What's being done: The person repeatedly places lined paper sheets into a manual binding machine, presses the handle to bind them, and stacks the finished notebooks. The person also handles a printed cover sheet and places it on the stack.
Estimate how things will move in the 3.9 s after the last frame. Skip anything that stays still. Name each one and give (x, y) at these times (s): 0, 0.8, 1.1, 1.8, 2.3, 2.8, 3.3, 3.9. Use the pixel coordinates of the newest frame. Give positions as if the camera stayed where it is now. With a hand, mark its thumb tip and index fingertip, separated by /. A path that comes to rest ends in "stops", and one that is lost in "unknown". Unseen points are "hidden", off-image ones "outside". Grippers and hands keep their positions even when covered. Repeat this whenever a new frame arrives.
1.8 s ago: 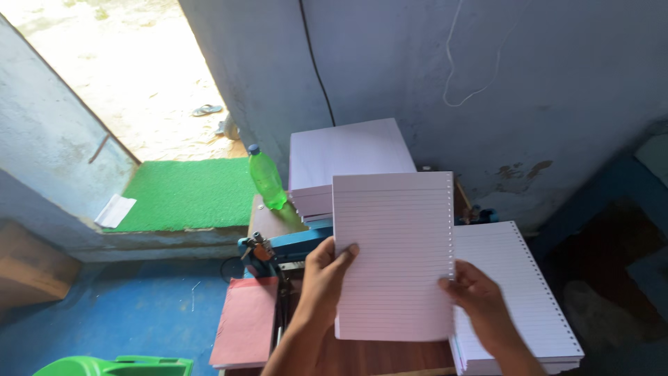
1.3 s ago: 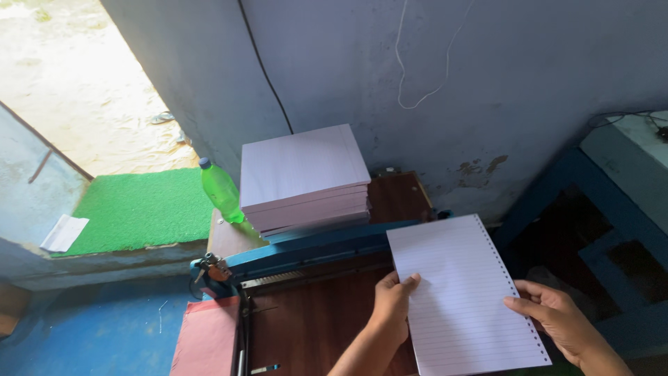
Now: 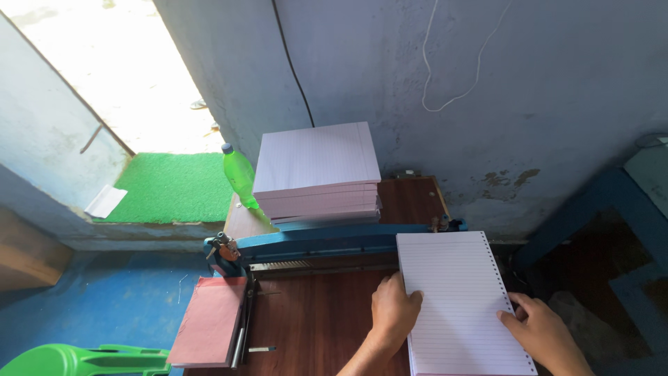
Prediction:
bundle of lined sheets: (461, 303) (456, 295) (417, 267) stops
green plastic bottle: (241, 178) (241, 178) (241, 178) (241, 178) (243, 176) (238, 187) (228, 184) (228, 184)
left hand: (419, 293)/(408, 285) (414, 290)/(407, 283) (333, 246)/(337, 241) (245, 153)/(226, 143) (251, 155)/(244, 150) (247, 165)/(236, 157) (272, 152)/(270, 149) (288, 168)/(284, 172)
right hand: (500, 315)/(517, 301) (507, 310)/(527, 295) (488, 267)/(507, 248) (376, 193)/(364, 177) (382, 197)/(374, 177) (375, 197)/(377, 178) (360, 185)/(363, 174) (353, 180)/(355, 177)

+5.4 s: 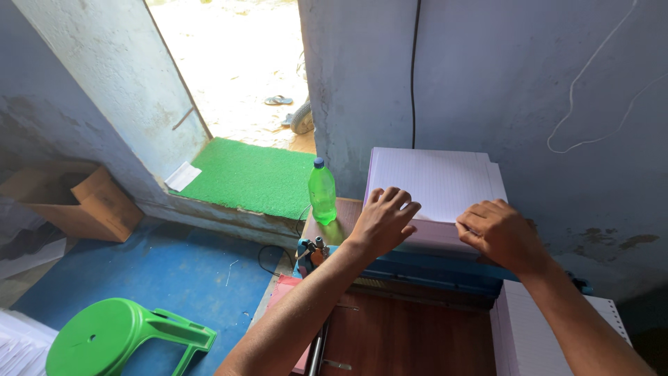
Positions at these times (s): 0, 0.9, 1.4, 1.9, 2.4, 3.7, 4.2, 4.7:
bundle of lined sheets: (433, 185) (434, 172) (448, 176) (422, 274) (410, 329) (413, 319) (413, 325) (412, 319)
left hand: (411, 230)/(416, 207) (419, 181)/(419, 180) (385, 172)/(376, 168) (365, 249)/(366, 241) (356, 318)/(356, 306) (355, 308)/(355, 294) (352, 312)/(358, 309) (345, 321)/(353, 308)
right hand: (457, 227)/(461, 224) (491, 198)/(490, 190) (509, 175)/(517, 167) (488, 278)/(488, 274) (462, 335)/(467, 312) (470, 326)/(468, 314) (481, 337)/(480, 327) (487, 340)/(482, 329)

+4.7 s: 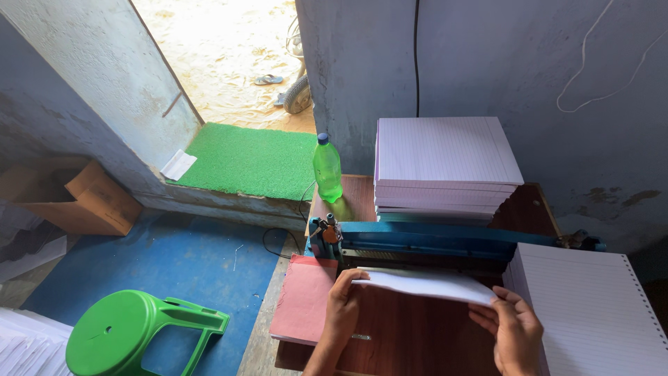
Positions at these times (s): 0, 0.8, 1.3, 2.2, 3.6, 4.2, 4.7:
bundle of lined sheets: (426, 284) (413, 300) (407, 297) (400, 295) (403, 298) stops
left hand: (358, 292)/(366, 279) (358, 324)/(368, 306) (370, 331)/(332, 307) (386, 318)/(392, 323) (389, 324)/(395, 333) stops
right hand: (498, 300)/(492, 290) (472, 333)/(473, 325) (464, 326)/(466, 318) (455, 322)/(453, 314) (460, 326)/(459, 318) stops

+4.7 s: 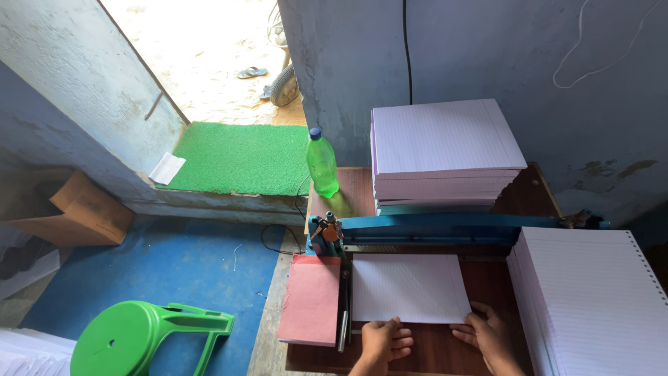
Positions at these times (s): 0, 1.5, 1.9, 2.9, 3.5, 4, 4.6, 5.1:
bundle of lined sheets: (409, 288) (475, 266) (528, 271) (611, 306) (607, 301) (604, 299) (602, 297) (606, 294)
left hand: (397, 315)/(403, 323) (417, 265)/(419, 256) (461, 257)/(461, 255) (535, 291)/(517, 272) (536, 294)/(519, 275) (579, 301)/(532, 276) (568, 296)/(528, 269) (564, 279)/(522, 254)
right hand: (467, 311)/(470, 302) (477, 275)/(475, 262) (550, 276)/(548, 276) (629, 314)/(642, 306) (624, 315)/(641, 311) (619, 290)/(622, 310) (605, 284)/(648, 290) (577, 265)/(608, 254)

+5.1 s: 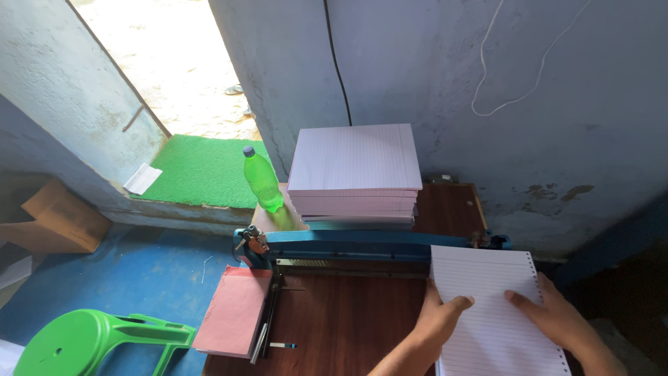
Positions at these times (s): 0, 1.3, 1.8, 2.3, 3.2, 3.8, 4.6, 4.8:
bundle of lined sheets: (494, 316) (440, 297) stops
bundle of lined sheets: (354, 158) (350, 157) (348, 156) (339, 156) (334, 170) (328, 282) (349, 300) (347, 301)
left hand: (471, 301)/(444, 274) (365, 261)/(363, 262) (356, 259)/(353, 260) (300, 207)/(283, 187) (287, 207)/(285, 201) (280, 254)/(280, 246) (296, 296)/(300, 285) (295, 293)/(300, 289)
right hand: (503, 287)/(539, 277) (389, 190)/(392, 188) (389, 186)/(394, 185) (379, 182)/(384, 180) (420, 213)/(420, 204) (414, 274)/(416, 264) (417, 306)/(412, 294) (417, 305)/(410, 299)

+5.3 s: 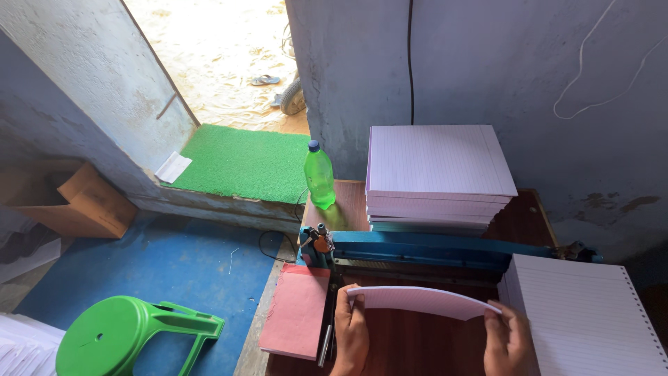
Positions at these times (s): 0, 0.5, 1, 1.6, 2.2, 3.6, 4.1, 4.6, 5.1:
bundle of lined sheets: (422, 301) (419, 313) (413, 319) (409, 312) (397, 307) stops
left hand: (360, 293)/(365, 291) (354, 305)/(360, 295) (350, 333)/(359, 318) (346, 334)/(356, 317) (379, 360)/(380, 353) (377, 331)/(386, 339) (380, 332)/(391, 340) (378, 328)/(389, 335) (376, 328)/(387, 335)
right hand: (492, 315)/(491, 306) (497, 331)/(490, 330) (481, 342)/(483, 333) (467, 339)/(464, 332) (454, 331)/(453, 325) (447, 327)/(453, 322) (437, 345)/(451, 324) (438, 347)/(456, 326) (438, 346)/(458, 325)

